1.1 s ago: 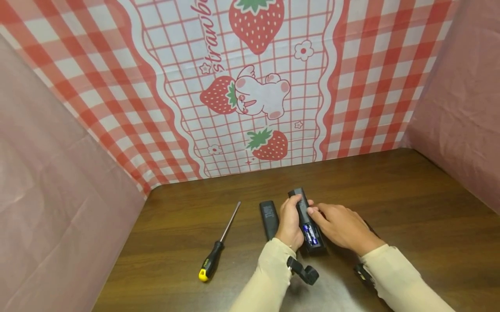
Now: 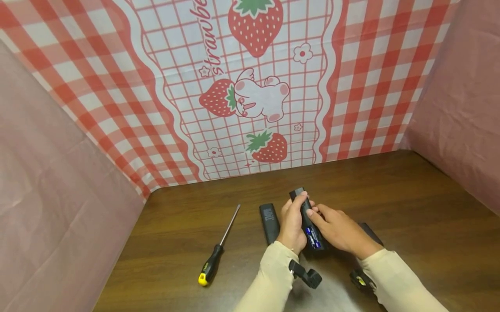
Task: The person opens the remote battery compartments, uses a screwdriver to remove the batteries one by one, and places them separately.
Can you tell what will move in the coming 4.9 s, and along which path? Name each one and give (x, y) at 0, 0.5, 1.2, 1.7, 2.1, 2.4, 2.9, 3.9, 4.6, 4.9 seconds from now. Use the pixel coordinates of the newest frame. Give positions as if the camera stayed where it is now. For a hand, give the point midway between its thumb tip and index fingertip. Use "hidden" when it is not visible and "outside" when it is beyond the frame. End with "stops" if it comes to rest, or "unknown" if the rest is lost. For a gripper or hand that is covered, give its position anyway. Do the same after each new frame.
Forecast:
left hand: (312, 194) (311, 191) (316, 191) (319, 194) (313, 193) (301, 192) (292, 194) (277, 197) (269, 201) (266, 206)

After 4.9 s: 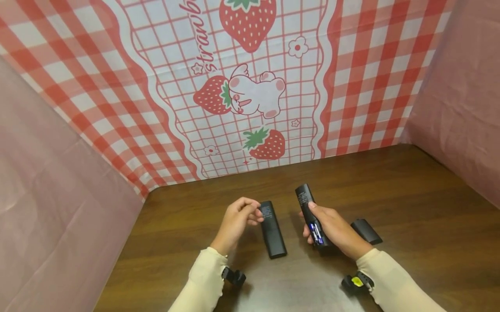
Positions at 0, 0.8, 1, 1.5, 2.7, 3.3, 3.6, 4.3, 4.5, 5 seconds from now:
black remote with open battery compartment: (311, 216) (311, 216) (311, 216) (313, 215) (314, 216) (315, 214) (315, 214) (318, 212) (322, 210) (323, 209)
screwdriver with black and yellow handle: (217, 247) (217, 247) (217, 247) (217, 247) (217, 245) (216, 247) (216, 247) (211, 240) (210, 238) (216, 235)
blue and silver battery: (313, 234) (314, 234) (314, 234) (315, 234) (317, 233) (318, 232) (319, 232) (322, 229) (325, 227) (325, 226)
blue and silver battery: (317, 233) (317, 233) (317, 233) (319, 233) (321, 232) (322, 232) (323, 231) (326, 228) (329, 227) (329, 225)
left hand: (263, 205) (247, 211) (243, 213) (243, 226) (226, 240) (227, 250) (224, 249) (219, 242) (218, 239) (226, 235)
right hand: (309, 208) (309, 208) (309, 208) (310, 208) (311, 208) (312, 207) (313, 207) (316, 204) (318, 202) (320, 201)

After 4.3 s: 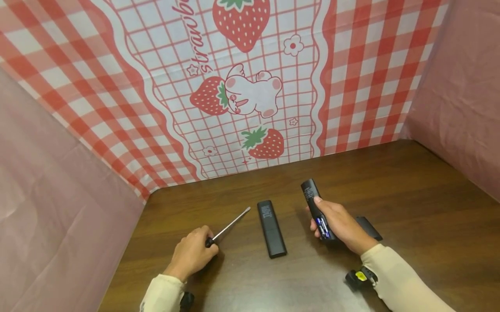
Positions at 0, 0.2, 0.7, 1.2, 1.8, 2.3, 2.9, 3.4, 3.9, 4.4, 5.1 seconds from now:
screwdriver with black and yellow handle: (210, 241) (209, 239) (215, 236) (222, 236) (231, 237) (242, 239) (252, 242) (260, 246) (264, 249) stops
left hand: (218, 242) (218, 240) (226, 235) (231, 237) (241, 238) (252, 239) (265, 245) (271, 249) (277, 252) (278, 252) (281, 254)

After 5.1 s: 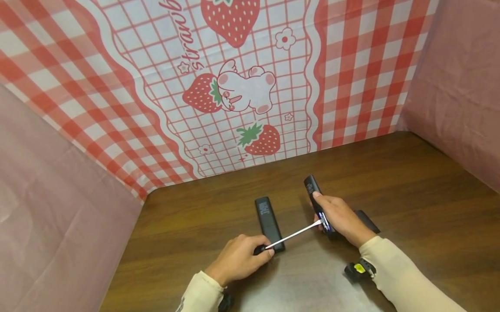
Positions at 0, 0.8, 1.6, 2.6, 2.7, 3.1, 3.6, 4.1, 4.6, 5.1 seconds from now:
black remote with open battery compartment: (319, 205) (317, 206) (310, 195) stops
screwdriver with black and yellow handle: (263, 249) (262, 246) (265, 232) (270, 226) stops
blue and silver battery: (323, 222) (322, 222) (314, 210) (315, 209) (315, 209) (317, 210) (317, 210) (317, 224) hidden hidden
blue and silver battery: (326, 221) (325, 221) (317, 209) hidden hidden hidden hidden (319, 211) stops
left hand: (278, 250) (277, 248) (274, 234) (276, 229) stops

